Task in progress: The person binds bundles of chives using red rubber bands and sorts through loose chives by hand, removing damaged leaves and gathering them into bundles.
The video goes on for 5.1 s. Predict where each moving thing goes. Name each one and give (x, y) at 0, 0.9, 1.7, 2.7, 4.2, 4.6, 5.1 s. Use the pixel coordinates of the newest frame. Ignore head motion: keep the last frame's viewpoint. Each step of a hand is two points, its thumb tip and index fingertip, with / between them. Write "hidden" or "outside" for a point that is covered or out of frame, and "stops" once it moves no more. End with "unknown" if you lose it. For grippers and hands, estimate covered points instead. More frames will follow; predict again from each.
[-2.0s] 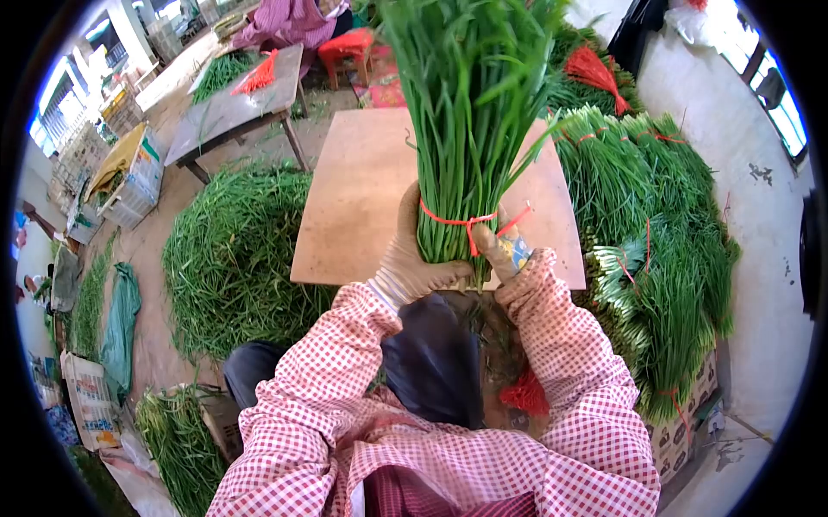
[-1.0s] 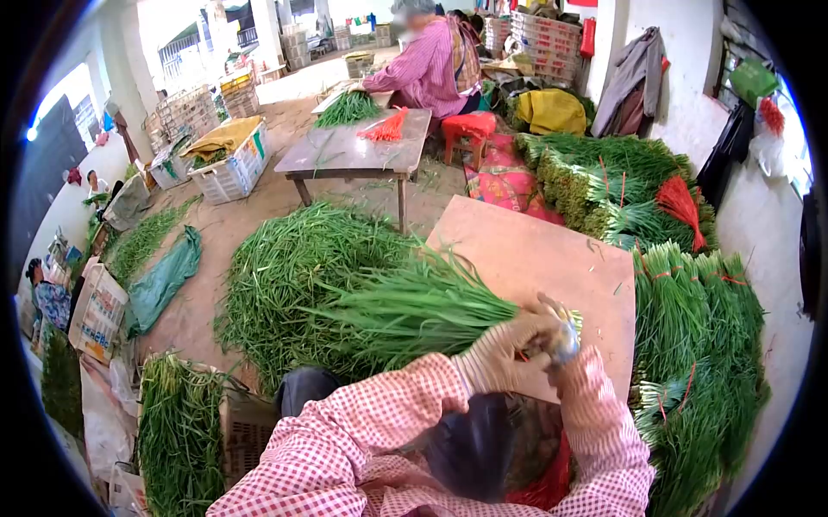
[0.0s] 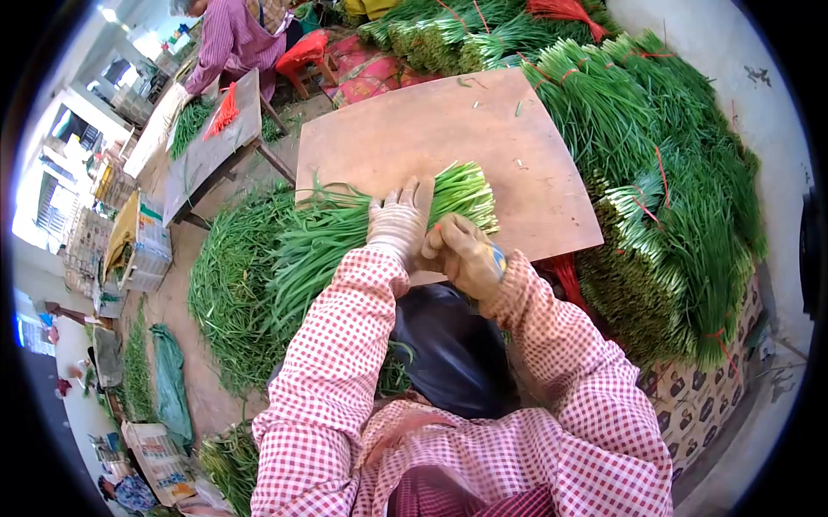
chive bundle tied with red band: (382, 222) (345, 241) (263, 399) (277, 423) (211, 430) (215, 396) (284, 399)
left hand: (425, 238)/(420, 180) (404, 243)/(395, 187) (280, 428)/(226, 397) (308, 448)/(237, 403) (227, 436)/(247, 396) (223, 424)/(248, 379) (312, 433)/(331, 404)
right hand: (444, 227)/(435, 243) (450, 234)/(437, 210) (366, 253)/(351, 218) (304, 346)/(283, 367) (292, 425)/(287, 374) (343, 415)/(328, 373) (388, 440)/(391, 416)

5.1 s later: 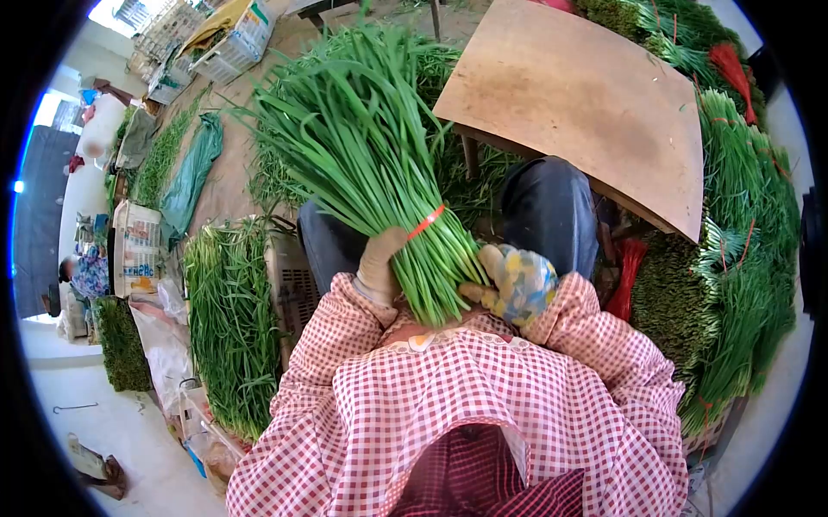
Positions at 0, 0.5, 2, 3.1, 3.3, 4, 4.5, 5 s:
chive bundle tied with red band: (382, 181) (404, 189) (450, 148) (442, 144) (408, 138) (442, 118) (421, 137) (464, 147)
left hand: (400, 229)/(428, 215) (408, 238)/(442, 225) (442, 248)/(468, 201) (420, 249)/(461, 218) (407, 210)/(435, 186) (387, 210)/(392, 192) (425, 184)/(432, 156) (476, 199)/(457, 152)
right hand: (466, 287)/(481, 263) (466, 302)/(477, 298) (569, 20)/outside (550, 18)/(547, 7) (591, 48)/(592, 26) (481, 175)/(430, 182) (494, 180)/(490, 156) (460, 122)/(434, 64)

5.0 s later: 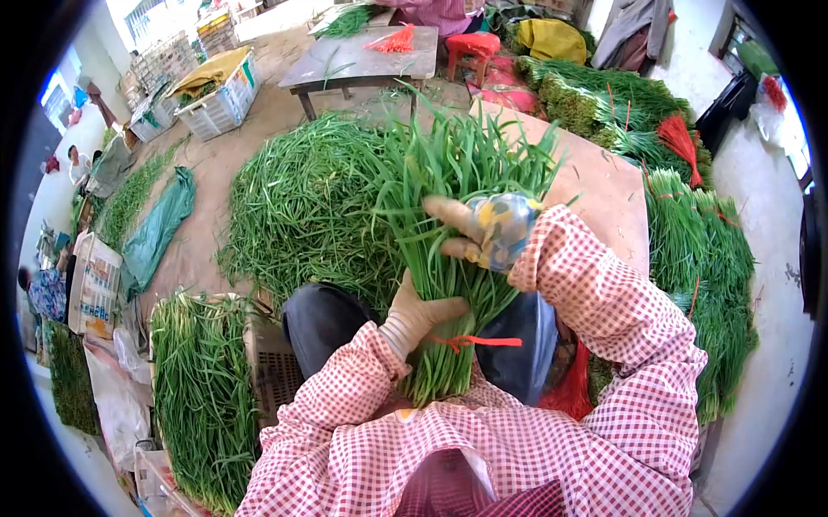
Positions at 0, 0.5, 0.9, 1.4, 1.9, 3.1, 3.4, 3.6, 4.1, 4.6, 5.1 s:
chive bundle tied with red band: (453, 258) (459, 250) (459, 255) (459, 264) (483, 267) (457, 255) (455, 271) (444, 253) (351, 241) (507, 212) (604, 355)
left hand: (463, 304)/(445, 261) (467, 309)/(441, 269) (466, 308)/(436, 272) (467, 309)/(443, 269) (478, 312)/(450, 274) (469, 294)/(472, 275) (459, 304)/(440, 271) (456, 303)/(441, 269) (341, 240)/(380, 235) (476, 220)/(505, 235) (588, 316)/(595, 330)
right hand: (461, 244)/(444, 191) (505, 129)/(494, 95) (475, 75)/(472, 82) (446, 226)/(441, 196) (435, 202)/(433, 188) (411, 276)/(422, 263) (396, 196)/(402, 189) (432, 271)/(437, 265) (502, 191)/(512, 177) (580, 310)/(604, 266) (606, 392)/(672, 337)

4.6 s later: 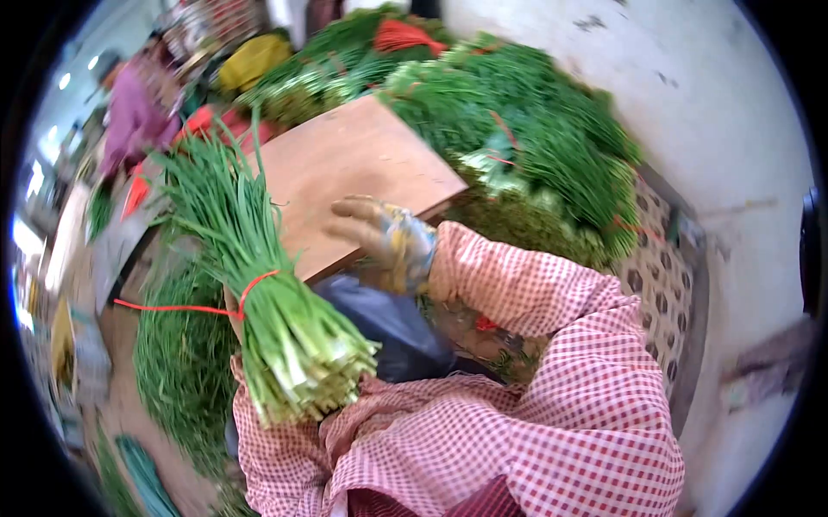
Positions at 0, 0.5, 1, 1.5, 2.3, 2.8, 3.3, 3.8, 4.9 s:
chive bundle tied with red band: (252, 265) (421, 280) (502, 204) (521, 189) hidden hidden hidden hidden hidden
single red tie band: hidden hidden hidden hidden hidden hidden hidden (380, 240) (326, 231)
left hand: (238, 296)/(271, 280) (379, 266)/(411, 262) (483, 194)/(508, 198) (555, 259)/(552, 238) (412, 229)/(420, 182) (406, 224)/(420, 181) (422, 227)/(417, 188) (268, 255)/(249, 242) (320, 402)/(300, 388)
right hand: (365, 272)/(334, 228) (455, 306)/(444, 211) (566, 264)/(530, 250) (568, 266)/(563, 202) (496, 359)/(501, 365) (519, 320)/(525, 320) (516, 344)/(514, 343) (400, 198)/(389, 205) (301, 216)/(294, 211)

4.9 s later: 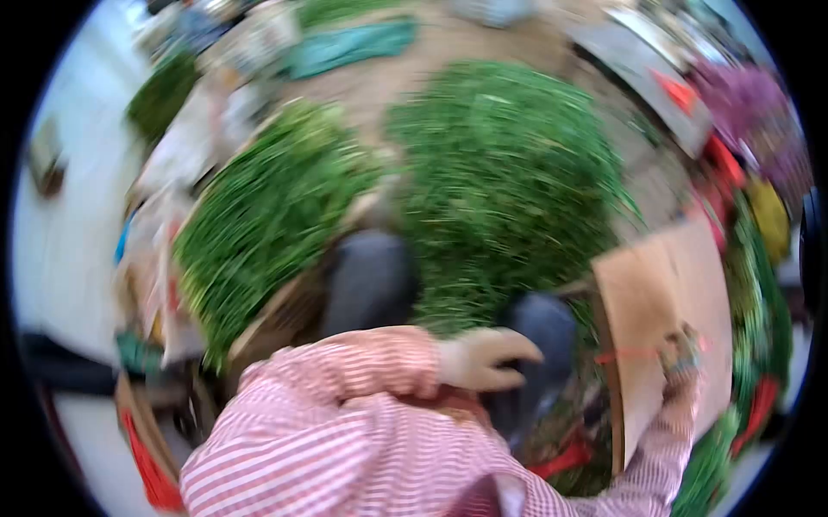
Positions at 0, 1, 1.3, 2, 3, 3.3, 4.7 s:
untied bunch of chives: hidden (267, 154) (272, 158) (268, 161) (269, 158) (270, 175) (295, 166)
left hand: (514, 379)/(533, 357) (296, 164)/(281, 132) (302, 171)/(290, 146) (298, 174)/(295, 157) (282, 140)/(274, 130) (315, 173)/(308, 160) (306, 122)/(301, 111)
right hand: (666, 341)/(672, 332) (440, 244)/(442, 241) (431, 231)/(430, 226) (295, 130)/(327, 124) (315, 134)/(333, 126) (314, 145)/(333, 129) (337, 146)/(344, 134)

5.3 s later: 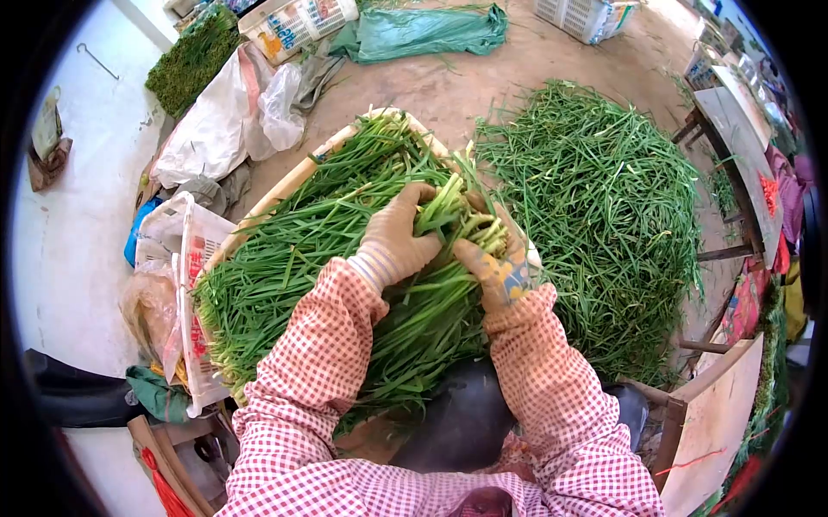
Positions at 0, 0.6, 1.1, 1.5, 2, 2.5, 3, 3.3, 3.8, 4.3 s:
untied bunch of chives: (414, 297) (417, 309) (431, 341) (413, 346) (413, 333) (400, 340) (395, 402) (389, 491) (723, 338) (704, 463)
left hand: (441, 235)/(431, 194) (445, 240)/(448, 223) (421, 212)/(425, 180) (431, 250)/(446, 235) (430, 243)/(435, 247) (441, 241)/(452, 219) (419, 289)/(443, 251) (391, 337)/(419, 295) (368, 364)/(412, 311) (676, 463)/(678, 456)
right hand: (454, 243)/(472, 192) (477, 255)/(492, 236) (477, 332)/(495, 319) (462, 325)/(477, 306) (445, 301)/(477, 231) (441, 300)/(453, 276) (431, 373)/(443, 347) (440, 461)/(464, 427) unknown

